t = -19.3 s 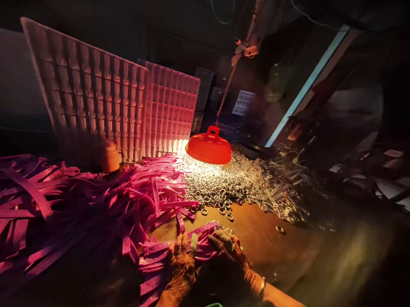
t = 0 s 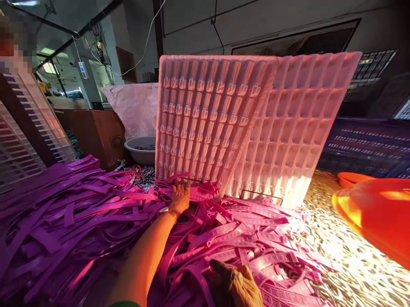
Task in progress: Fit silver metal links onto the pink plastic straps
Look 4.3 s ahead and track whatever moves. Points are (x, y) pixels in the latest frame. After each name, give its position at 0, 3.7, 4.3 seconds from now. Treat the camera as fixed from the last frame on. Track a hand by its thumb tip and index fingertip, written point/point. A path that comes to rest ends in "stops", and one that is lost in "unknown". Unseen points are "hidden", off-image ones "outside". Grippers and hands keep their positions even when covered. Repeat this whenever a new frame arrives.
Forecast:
left hand: (186, 201)/(188, 185) (185, 200)/(186, 184) (197, 197)/(202, 188)

